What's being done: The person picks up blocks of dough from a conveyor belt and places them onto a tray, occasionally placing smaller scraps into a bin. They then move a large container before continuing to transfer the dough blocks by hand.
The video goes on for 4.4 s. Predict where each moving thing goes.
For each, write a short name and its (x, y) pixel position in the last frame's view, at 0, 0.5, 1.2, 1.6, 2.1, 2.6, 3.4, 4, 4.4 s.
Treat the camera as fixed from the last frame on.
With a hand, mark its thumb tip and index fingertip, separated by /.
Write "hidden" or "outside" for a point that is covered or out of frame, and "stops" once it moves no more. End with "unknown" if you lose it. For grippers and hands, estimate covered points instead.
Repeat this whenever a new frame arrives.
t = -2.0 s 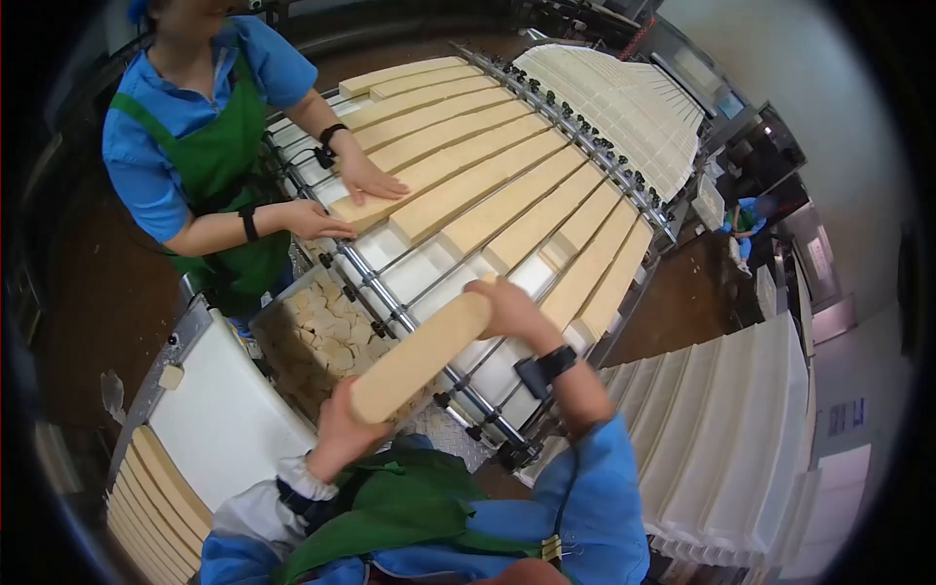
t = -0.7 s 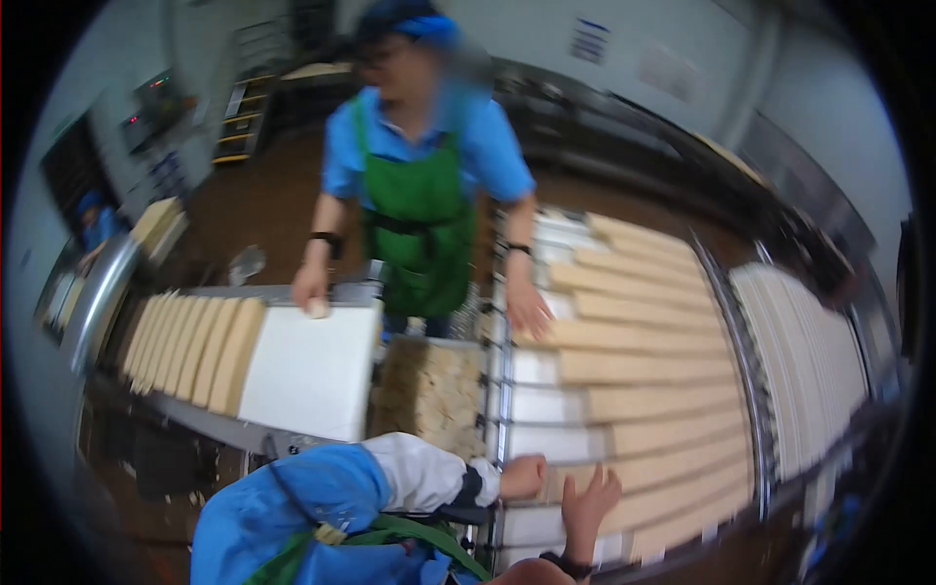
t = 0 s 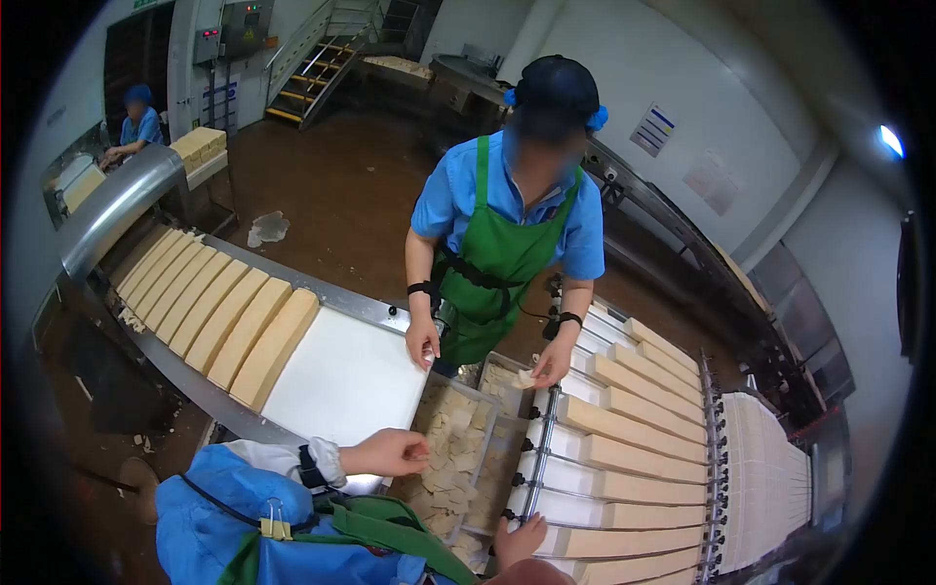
long pale dough block: (275, 348) (275, 348) (275, 348) (275, 348) (275, 348) (303, 343) (298, 348) (362, 403) (532, 493)
left hand: (426, 468)/(423, 455) (380, 452)/(378, 445) (386, 460)/(384, 450) (379, 457)/(375, 449) (348, 437)/(347, 416) (279, 419)/(263, 388) (278, 403)/(272, 382) (314, 415)/(320, 384) (485, 502)/(498, 467)
right hand: (503, 524)/(541, 516) (495, 520)/(534, 518) (495, 521)/(526, 520) (496, 520)/(532, 518) (469, 488)/(497, 473) (314, 348)/(327, 328) (308, 311)/(327, 301) (396, 421)/(408, 392) (567, 517)/(588, 485)

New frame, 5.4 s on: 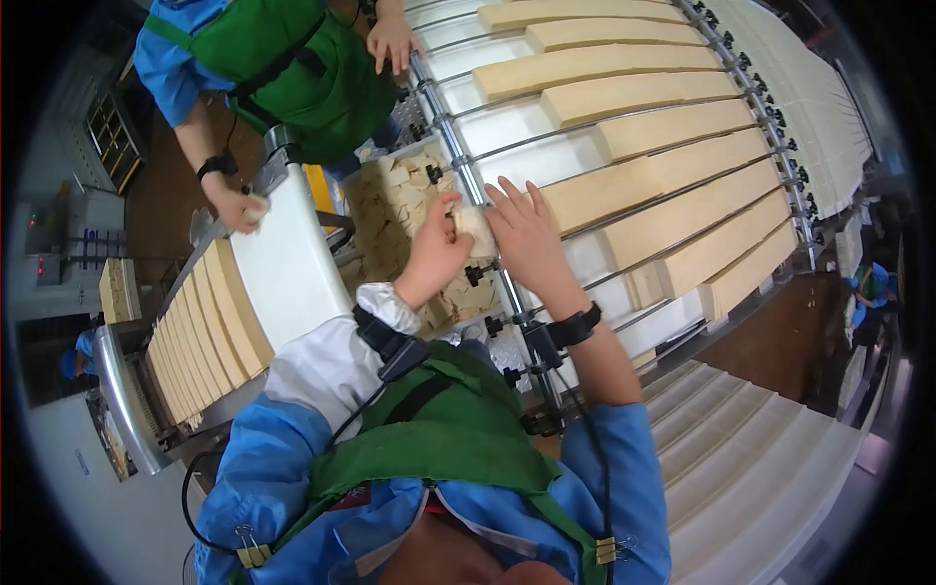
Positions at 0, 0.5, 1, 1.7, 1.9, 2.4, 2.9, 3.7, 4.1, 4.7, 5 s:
large white plastic bin: (804, 505) (804, 505) (804, 505) (754, 570) outside (640, 544) (553, 456) (426, 248) (420, 252) (424, 239) (426, 233)
left hand: (464, 235)/(455, 194) (337, 292)/(321, 267) (345, 309)/(346, 284) (554, 483)/(576, 459) (647, 571)/(669, 539) (557, 525)/(578, 511) (503, 437)/(507, 398) (396, 310)/(374, 287) (395, 325)/(379, 304) (389, 324)/(365, 307) (388, 365)/(372, 353)
right hand: (499, 232)/(491, 210) (505, 248)/(498, 226) (653, 559)/outside outside outside outside (536, 519)/(551, 520) (454, 325)/(478, 322) (452, 332)/(483, 328) (447, 330)/(474, 330) (446, 329)/(471, 336)

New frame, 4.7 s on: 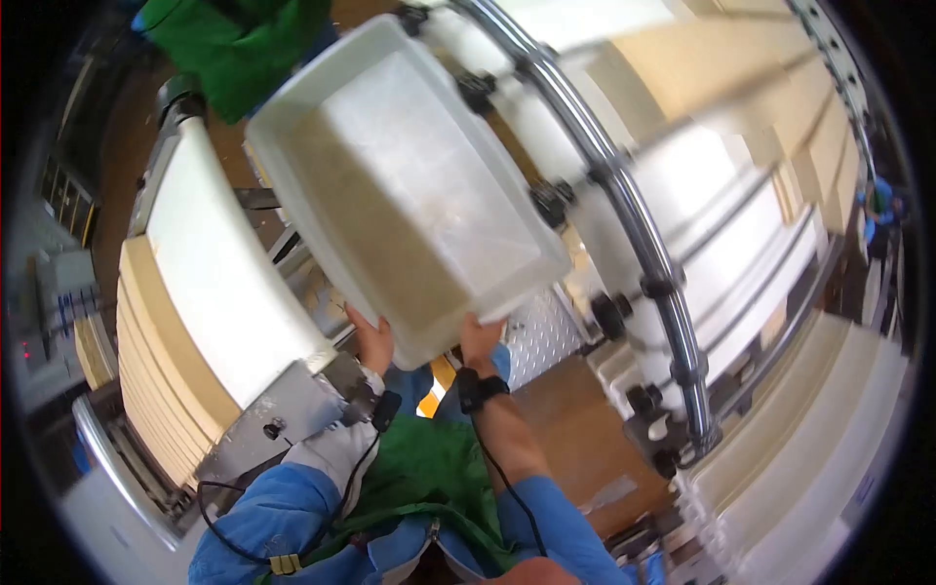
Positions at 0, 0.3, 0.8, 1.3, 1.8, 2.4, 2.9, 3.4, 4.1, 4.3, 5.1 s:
long pale dough block: (170, 336) (170, 336) (170, 336) (173, 344) (172, 339) (182, 279) outside outside outside (768, 37) (768, 37)
large white plastic bin: (407, 190) (406, 182) (369, 145) stops
left hand: (382, 321)/(343, 305) (395, 379)/(370, 364) (295, 465)/(296, 459) (215, 454)/(206, 408) (206, 436)/(207, 388) (214, 374)/(179, 343) (404, 22)/outside outside unknown
right hand: (468, 313)/(505, 304) (466, 312)/(502, 313) (110, 242)/(86, 211) (130, 306)/(117, 265) (125, 288)/(119, 251) (187, 198)/(163, 180) outside outside (558, 12)/outside (567, 199)/(620, 53) (539, 249)/(625, 123)

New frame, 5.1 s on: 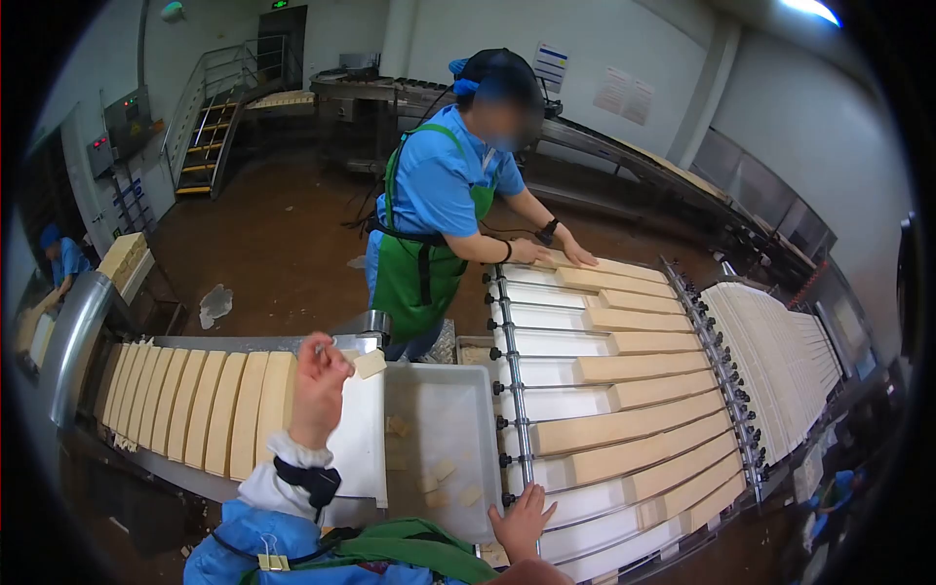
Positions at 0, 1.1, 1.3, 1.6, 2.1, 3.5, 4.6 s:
long pale dough block: (249, 414) (249, 414) (249, 414) (249, 414) (271, 428) (477, 503) (612, 556)
left hand: (352, 369)/(341, 342) (352, 510)/(352, 507) (322, 505)/(315, 492) (284, 497)/(256, 473) (262, 483)/(249, 458) (410, 505)/(424, 470) (605, 564)/(606, 552)
right hand: (493, 508)/(535, 484) (426, 508)/(430, 484) (391, 500)/(386, 480) (292, 491)/(277, 468) (253, 385)/(265, 360) (529, 512)/(543, 486) (646, 546)/(675, 525)

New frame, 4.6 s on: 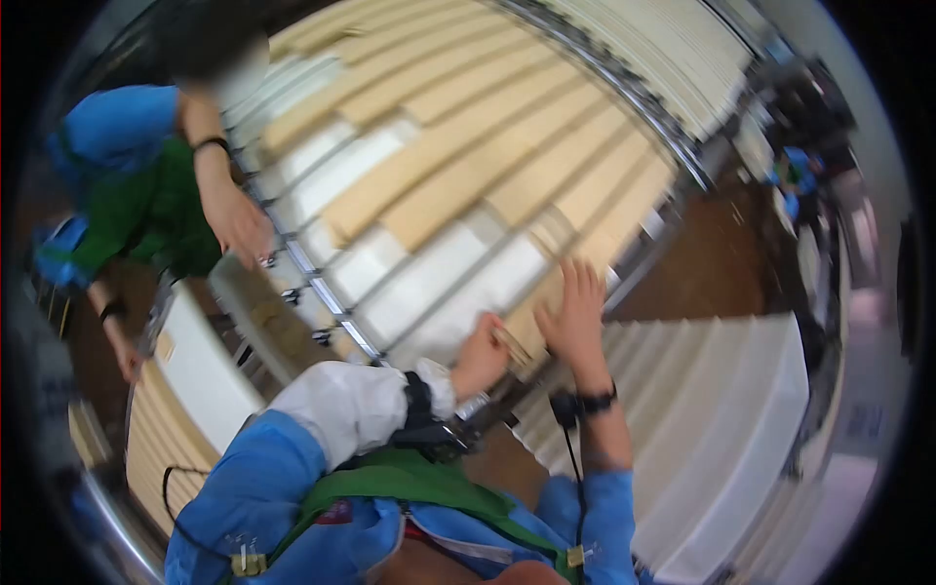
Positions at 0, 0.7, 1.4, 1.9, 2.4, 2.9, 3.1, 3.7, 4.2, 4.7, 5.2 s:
long pale dough block: (548, 300) (611, 241) (611, 241) (611, 241) (611, 241) (611, 241) (611, 241) (611, 241) hidden hidden hidden
long pale dough block: (159, 451) (159, 451) (170, 437) (166, 426) (195, 413) (350, 376) (419, 349) (475, 305) (486, 289) hidden hidden
small dough scrap: hidden hidden hidden hidden hidden hidden hidden (415, 357) (446, 329) (241, 369) hidden
left hand: (506, 343)/(497, 326) (225, 417)/(216, 404) (208, 476)/(197, 470) (200, 467)/(194, 456) (208, 454)/(187, 435) (318, 447)/(315, 395) (383, 425)/(380, 380) (428, 366)/(417, 330) (447, 333)/(440, 295) (244, 370)/(223, 343) (213, 431)/(214, 419)
right hand: (541, 305)/(567, 260) (353, 337)/(328, 299) (147, 412)/(137, 387) (145, 395)/(139, 371) (210, 388)/(193, 365) (446, 339)/(419, 292) (488, 318)/(474, 272) (516, 210)/(558, 207) (510, 238)/(548, 216) (341, 327)/(352, 274) (334, 324)/(357, 286)

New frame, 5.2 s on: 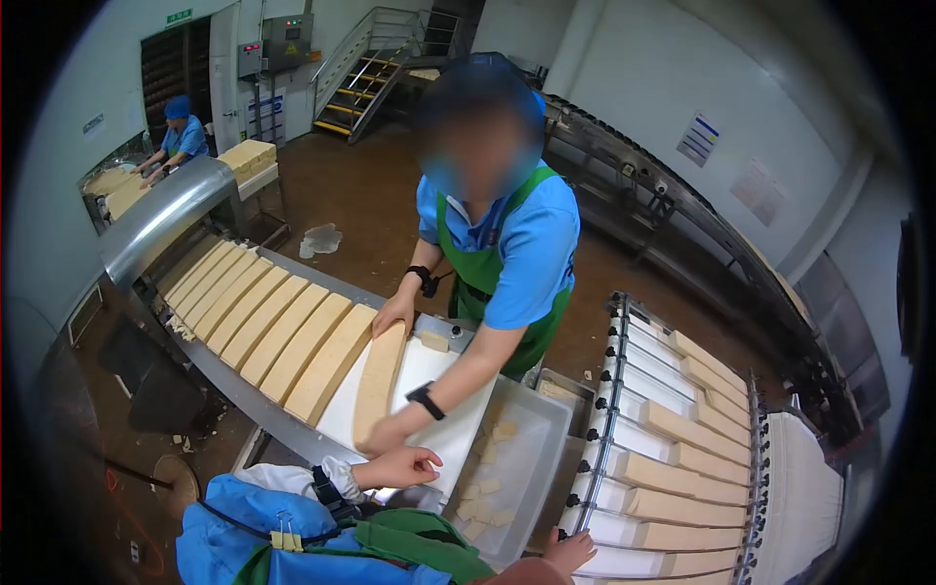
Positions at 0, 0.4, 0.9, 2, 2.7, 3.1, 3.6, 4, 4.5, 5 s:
long pale dough block: (304, 347) (304, 347) (304, 347) (304, 347) (304, 347) (304, 347) (304, 347) (304, 347) (342, 376) (347, 384)
left hand: (436, 478)/(439, 469) (425, 479)/(425, 469) (449, 402)/(444, 365) (418, 420)/(406, 401) (436, 507)/(433, 502) (422, 508)/(419, 501) (376, 469)/(371, 455) (322, 437)/(306, 406) (312, 422)/(303, 390) (318, 422)/(314, 402)
right hand: (553, 531)/(590, 532) (553, 530)/(586, 532) (552, 530)/(587, 533) (552, 530)/(589, 530) (551, 531)/(589, 531) (550, 531)/(587, 532) (548, 527)/(585, 526) (386, 431)/(399, 405) (338, 322)/(359, 304) (346, 317)/(364, 309)

